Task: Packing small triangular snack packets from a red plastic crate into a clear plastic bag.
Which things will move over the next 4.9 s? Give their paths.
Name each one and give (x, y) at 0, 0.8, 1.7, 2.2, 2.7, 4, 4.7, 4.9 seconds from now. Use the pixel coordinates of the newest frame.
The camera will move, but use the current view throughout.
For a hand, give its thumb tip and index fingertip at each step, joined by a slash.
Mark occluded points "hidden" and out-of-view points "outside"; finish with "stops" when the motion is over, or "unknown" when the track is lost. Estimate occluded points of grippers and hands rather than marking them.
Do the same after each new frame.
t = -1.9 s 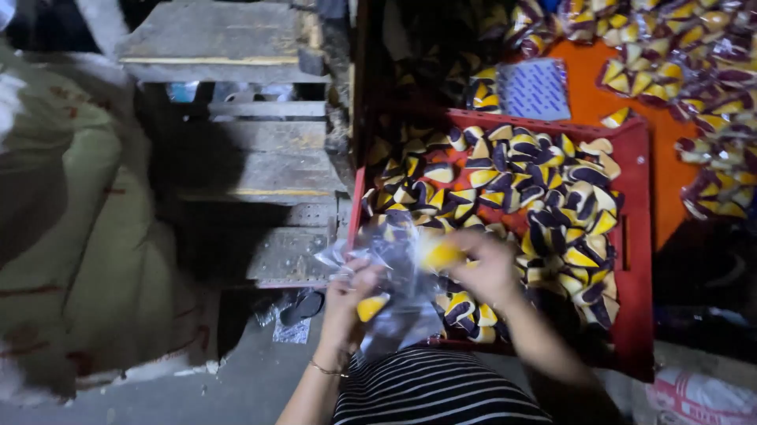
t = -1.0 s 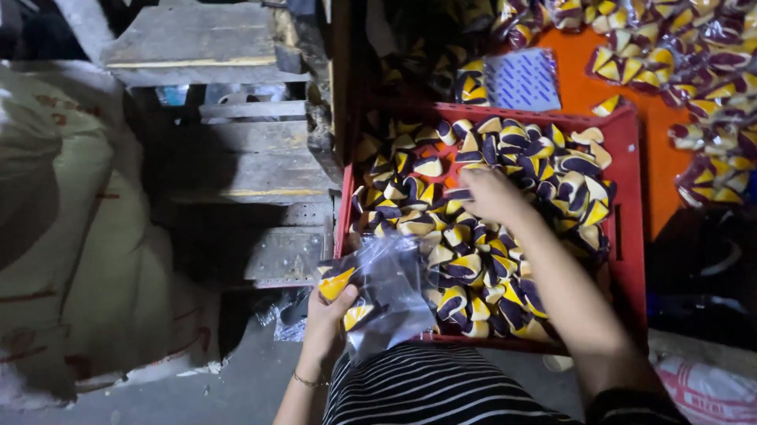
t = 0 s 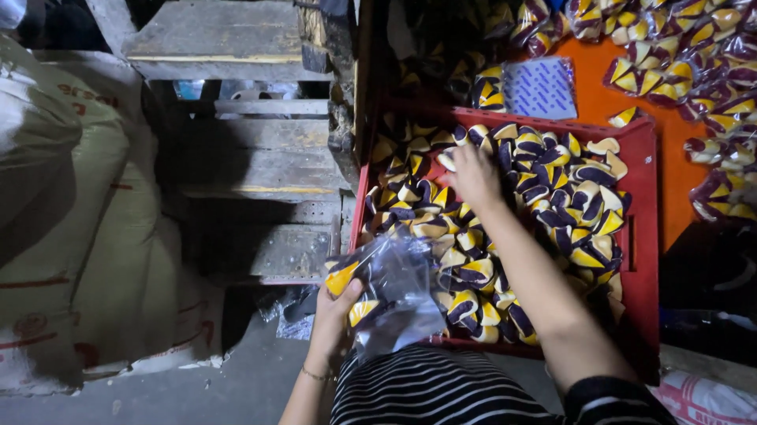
clear plastic bag: (384, 287) (439, 267) (728, 237) (695, 229) hidden hidden hidden hidden
clear plastic bag: hidden hidden (424, 294) (403, 284) (411, 290) (415, 300) (411, 301) (418, 292)
bunch of purple and yellow triangular snacks: (365, 311) (444, 298) (697, 255) (681, 245) hidden hidden hidden hidden
bunch of purple and yellow triangular snacks: (343, 276) (418, 254) (693, 218) (679, 221) hidden hidden hidden hidden
bunch of purple and yellow triangular snacks: (450, 162) (459, 263) (737, 233) hidden hidden hidden hidden hidden
left hand: (361, 282)/(363, 267) (455, 255)/(435, 232) (411, 286)/(405, 262) (417, 332)/(428, 315) (402, 308)/(403, 276) (374, 318)/(400, 296) (424, 257)/(426, 233) (426, 270)/(422, 273)
right hand: (440, 179)/(454, 155) (468, 288)/(455, 276) outside (709, 226)/(736, 221) (417, 291)/(412, 281) (529, 152)/(525, 120) (440, 229)/(444, 214) (445, 272)/(443, 267)

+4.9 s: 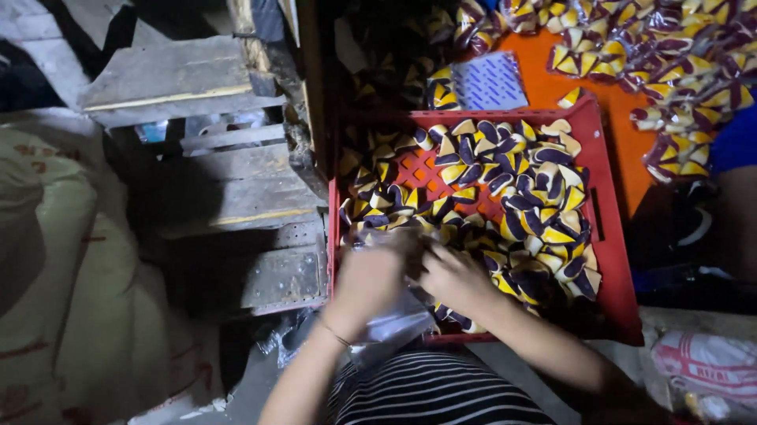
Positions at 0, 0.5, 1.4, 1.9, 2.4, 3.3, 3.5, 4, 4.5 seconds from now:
clear plastic bag: (396, 295) (437, 277) (387, 299) (383, 295) (367, 284) (377, 300) (373, 300) (375, 293) (369, 293)
bunch of purple and yellow triangular snacks: hidden (419, 284) (366, 334) (364, 332) (351, 312) (363, 342) (359, 343) (356, 332) (349, 329)
bunch of purple and yellow triangular snacks: hidden hidden hidden (441, 134) (428, 169) (333, 307) (326, 309) (324, 297) (319, 295)
bunch of purple and yellow triangular snacks: hidden hidden hidden hidden hidden hidden (458, 134) (424, 160) (429, 169)
left hand: (398, 272)/(396, 275) (411, 256)/(384, 212) (361, 302)/(356, 300) (362, 299)/(358, 293) (343, 272)/(342, 274) (355, 307)/(357, 305) (347, 306)/(350, 305) (346, 296)/(349, 298) (338, 292)/(342, 291)
right hand: (421, 272)/(418, 267) (427, 300)/(424, 280) (457, 165)/(446, 152) (438, 150)/(443, 133) (424, 181)/(427, 156) (426, 164)/(421, 156) (467, 139)/(460, 125) (422, 160)/(417, 152) (429, 168)/(424, 158)

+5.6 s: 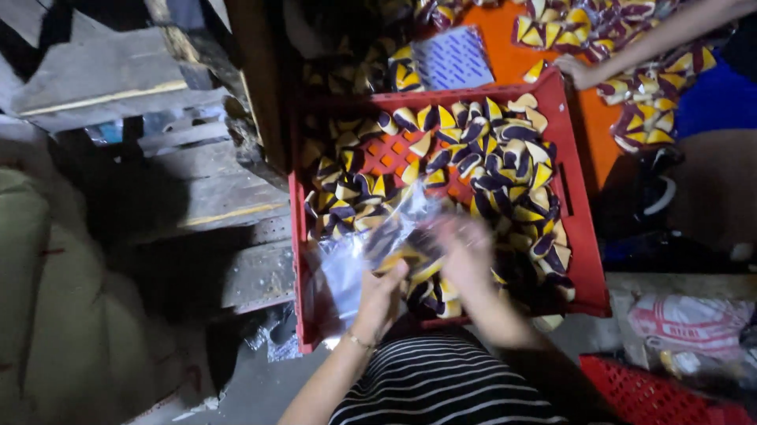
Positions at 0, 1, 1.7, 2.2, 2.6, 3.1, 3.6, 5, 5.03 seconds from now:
clear plastic bag: (408, 242) (600, 180) hidden hidden hidden hidden hidden hidden hidden
clear plastic bag: hidden (357, 297) (360, 305) (362, 297) (388, 296) (346, 291) (344, 299) (333, 284) (336, 283)
bunch of purple and yellow triangular snacks: hidden hidden (425, 147) (399, 227) (371, 315) (329, 312) (324, 343) (324, 318) (329, 316)
bunch of purple and yellow triangular snacks: hidden hidden hidden hidden hidden hidden (389, 157) (389, 194) (383, 221)
left hand: (404, 259)/(385, 244) (352, 315)/(351, 293) (325, 315)/(347, 302) (369, 275)/(373, 252) (365, 274)/(375, 280) (326, 282)/(322, 282) (321, 311)/(310, 320) (320, 287)/(320, 276) (327, 284)/(325, 268)
right hand: (442, 218)/(455, 218) (369, 277)/(360, 275) (437, 147)/(413, 140) (380, 272)/(359, 253) (391, 306)/(375, 293) (382, 151)/(362, 139) (399, 152)/(389, 137) (390, 212)/(389, 181) (389, 236)/(388, 208)

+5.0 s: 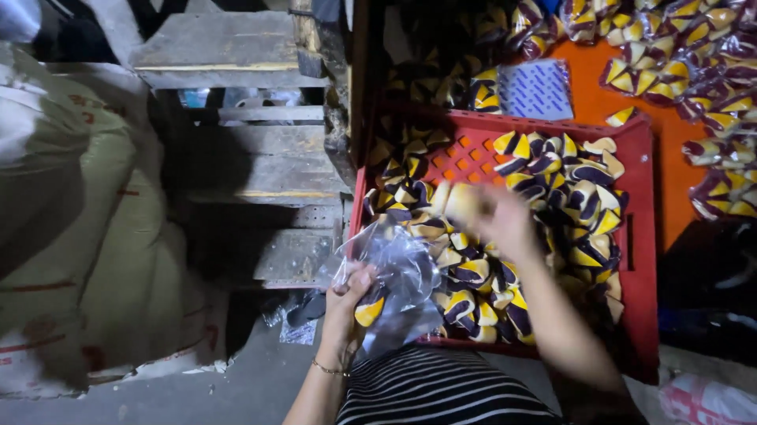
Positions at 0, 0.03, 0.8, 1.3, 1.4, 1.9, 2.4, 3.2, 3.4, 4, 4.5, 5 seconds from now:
clear plastic bag: (384, 277) (387, 277) (394, 289) (374, 289) (373, 286) (384, 279) (377, 288) (422, 256) (430, 244) (701, 209) (707, 237) (707, 237)
clear plastic bag: hidden hidden hidden hidden hidden hidden hidden hidden hidden (406, 281) (404, 290) (401, 298)
bunch of purple and yellow triangular snacks: (370, 308) (375, 308) (363, 320) (355, 327) (353, 318) (366, 299) (357, 315) (429, 288) (429, 281) (676, 234) hidden hidden
bunch of purple and yellow triangular snacks: (455, 203) (445, 228) (343, 275) (331, 286) (327, 280) (344, 259) (332, 275) (399, 246) (396, 238) (668, 190) hidden hidden
bunch of purple and yellow triangular snacks: hidden hidden hidden hidden hidden (440, 163) (434, 144) (430, 244) (426, 237) (696, 210) hidden hidden
left hand: (373, 278)/(373, 268) (380, 277)/(378, 261) (361, 286)/(363, 267) (350, 296)/(355, 275) (346, 289)/(354, 269) (367, 267)/(359, 247) (355, 279)/(350, 262) (430, 256)/(408, 241) (431, 241)/(417, 221) (421, 326)/(420, 320) (408, 297)/(404, 300) (382, 319)/(386, 316)
right hand: (453, 221)/(459, 191) (447, 244)/(453, 217) (496, 193)/(495, 190) (433, 136)/(443, 132) (433, 140)/(444, 135) (438, 166)/(446, 152) (431, 146)/(432, 130) (422, 265)/(422, 240) (438, 292)/(435, 255) (738, 208)/(731, 211) (541, 250)/(533, 231) (427, 269)/(418, 269)

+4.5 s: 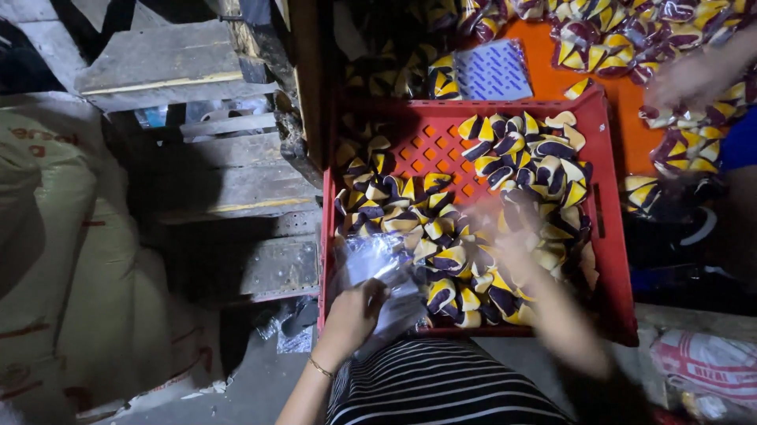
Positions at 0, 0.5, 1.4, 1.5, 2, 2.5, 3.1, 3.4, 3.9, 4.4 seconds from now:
clear plastic bag: (381, 286) (377, 295) (376, 296) (379, 293) (386, 273) (407, 304) (366, 295) (361, 293) (369, 282) (411, 273)
bunch of purple and yellow triangular snacks: hidden (470, 129) (439, 124) (418, 151) (410, 216) (399, 308) (337, 314) (331, 319) (341, 301) (395, 304)
bunch of purple and yellow triangular snacks: hidden hidden hidden hidden hidden hidden hidden (425, 160) (420, 160) (392, 253)
left hand: (386, 293)/(383, 296) (360, 318)/(363, 315) (336, 311)/(354, 296) (342, 299)/(357, 289) (418, 276)/(426, 270) (369, 275)/(398, 286) (337, 287)/(333, 285) (334, 292)/(329, 291) (342, 274)/(340, 274) (402, 269)/(396, 268)
right hand: (509, 230)/(499, 212) (399, 263)/(390, 264) (438, 141)/(440, 124) (424, 154)/(422, 143) (396, 269)/(388, 246) (409, 317)/(405, 299) (430, 169)/(421, 160) (464, 156)/(454, 127) (419, 170)/(424, 154) (404, 266)/(401, 248)

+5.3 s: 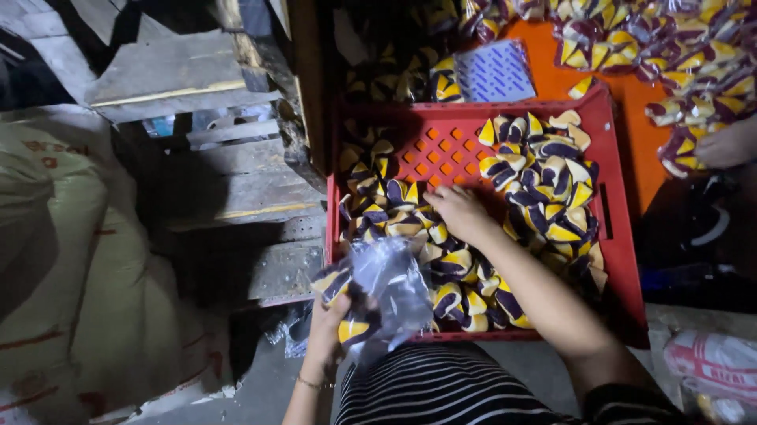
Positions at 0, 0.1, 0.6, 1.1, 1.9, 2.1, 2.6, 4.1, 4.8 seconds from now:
clear plastic bag: (376, 295) (375, 299) (366, 296) (366, 295) (393, 268) (396, 269) (402, 267) (684, 196) (681, 207)
bunch of purple and yellow triangular snacks: (356, 329) (355, 333) (345, 335) (347, 335) (405, 296) (407, 296) (408, 295) (647, 201) hidden
bunch of purple and yellow triangular snacks: (334, 282) (333, 286) (320, 290) (323, 290) (376, 256) (375, 255) (377, 253) hidden hidden
bunch of purple and yellow triangular snacks: hidden (443, 186) (430, 177) (441, 171) (414, 260) (419, 263) (415, 265) hidden hidden
left hand: (348, 295)/(348, 276) (343, 299)/(352, 281) (333, 304)/(344, 283) (336, 302)/(345, 284) (394, 276)/(383, 267) (407, 259)/(395, 264) (407, 257)/(393, 277) (406, 314)/(410, 313) (388, 310)/(392, 299)
right hand: (447, 208)/(428, 193) (437, 191)/(437, 183) (498, 173)/(498, 149) (448, 167)/(449, 157) (411, 267)/(398, 228) (423, 265)/(414, 227) (422, 281)/(417, 267) (674, 200)/(685, 186) (580, 292)/(593, 278)

